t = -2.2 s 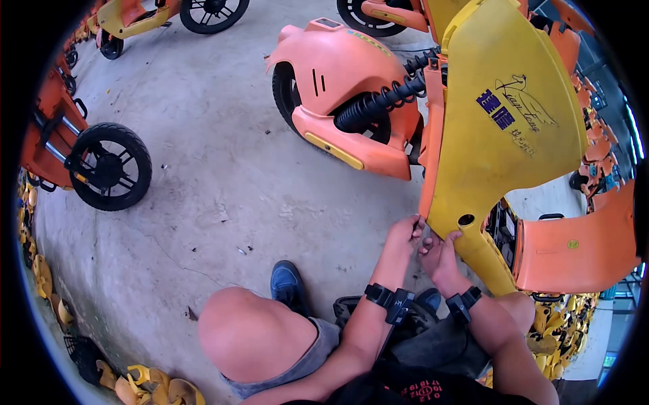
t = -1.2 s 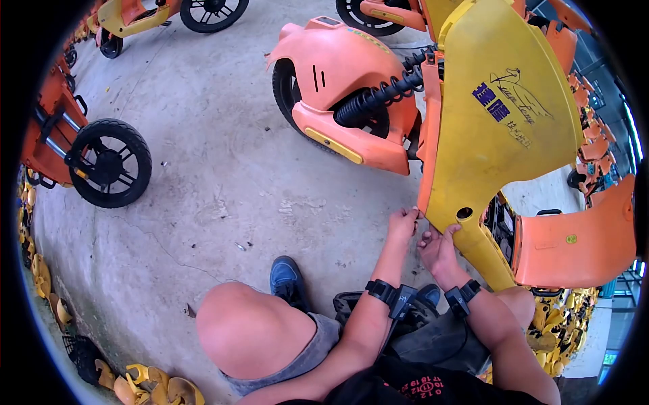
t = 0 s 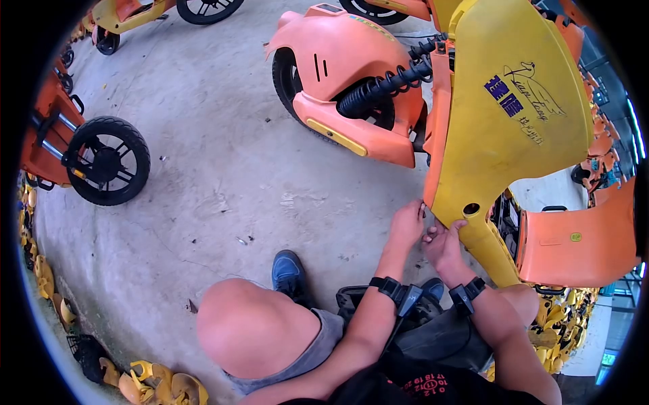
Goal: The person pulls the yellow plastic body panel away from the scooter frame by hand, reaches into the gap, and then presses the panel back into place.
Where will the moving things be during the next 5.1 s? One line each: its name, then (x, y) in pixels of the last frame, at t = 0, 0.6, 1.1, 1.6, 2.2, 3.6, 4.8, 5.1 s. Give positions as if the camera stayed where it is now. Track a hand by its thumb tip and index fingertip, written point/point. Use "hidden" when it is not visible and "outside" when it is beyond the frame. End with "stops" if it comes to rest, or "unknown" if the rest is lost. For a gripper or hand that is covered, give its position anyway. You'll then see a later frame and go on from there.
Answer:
left hand: (422, 204)/(421, 203) (421, 203)/(421, 201) (424, 203)/(424, 205) (421, 202)/(421, 203) (423, 202)/(422, 204) (422, 199)/(425, 206) (423, 200)/(423, 193) (426, 205)/(425, 190)

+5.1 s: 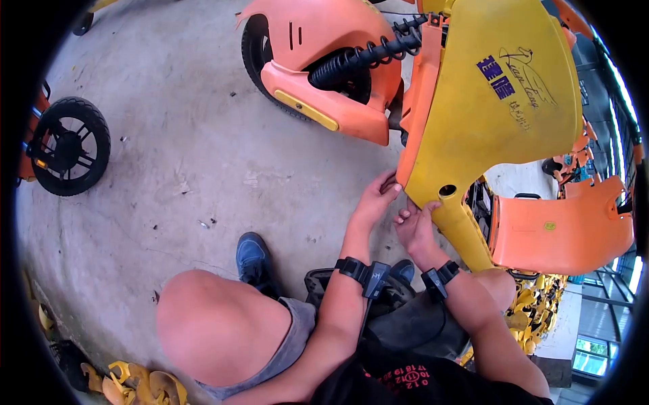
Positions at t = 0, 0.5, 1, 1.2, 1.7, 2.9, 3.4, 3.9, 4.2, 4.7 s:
yellow plastic scooter body panel: (493, 97) (488, 100) (480, 104) (461, 104) (478, 110) (501, 118) (493, 111) (500, 113) (502, 114) (503, 118)
left hand: (400, 184)/(399, 169) (411, 168)/(404, 159) (410, 172)/(404, 164) (410, 171)/(396, 156) (444, 29)/(417, 13) (428, 54)/(408, 47) (426, 71)/(400, 76) (442, 74)/(419, 86) (438, 77)/(436, 78) (446, 81)/(443, 76)
right hand: (439, 196)/(411, 187) (440, 195)/(411, 186) (441, 198)/(413, 187) (440, 198)/(415, 189) (460, 173)/(444, 163) (571, 48)/(555, 61) (570, 43)/(555, 58) (572, 43)/(557, 59) (574, 46)/(560, 63) (581, 54)/(562, 62)

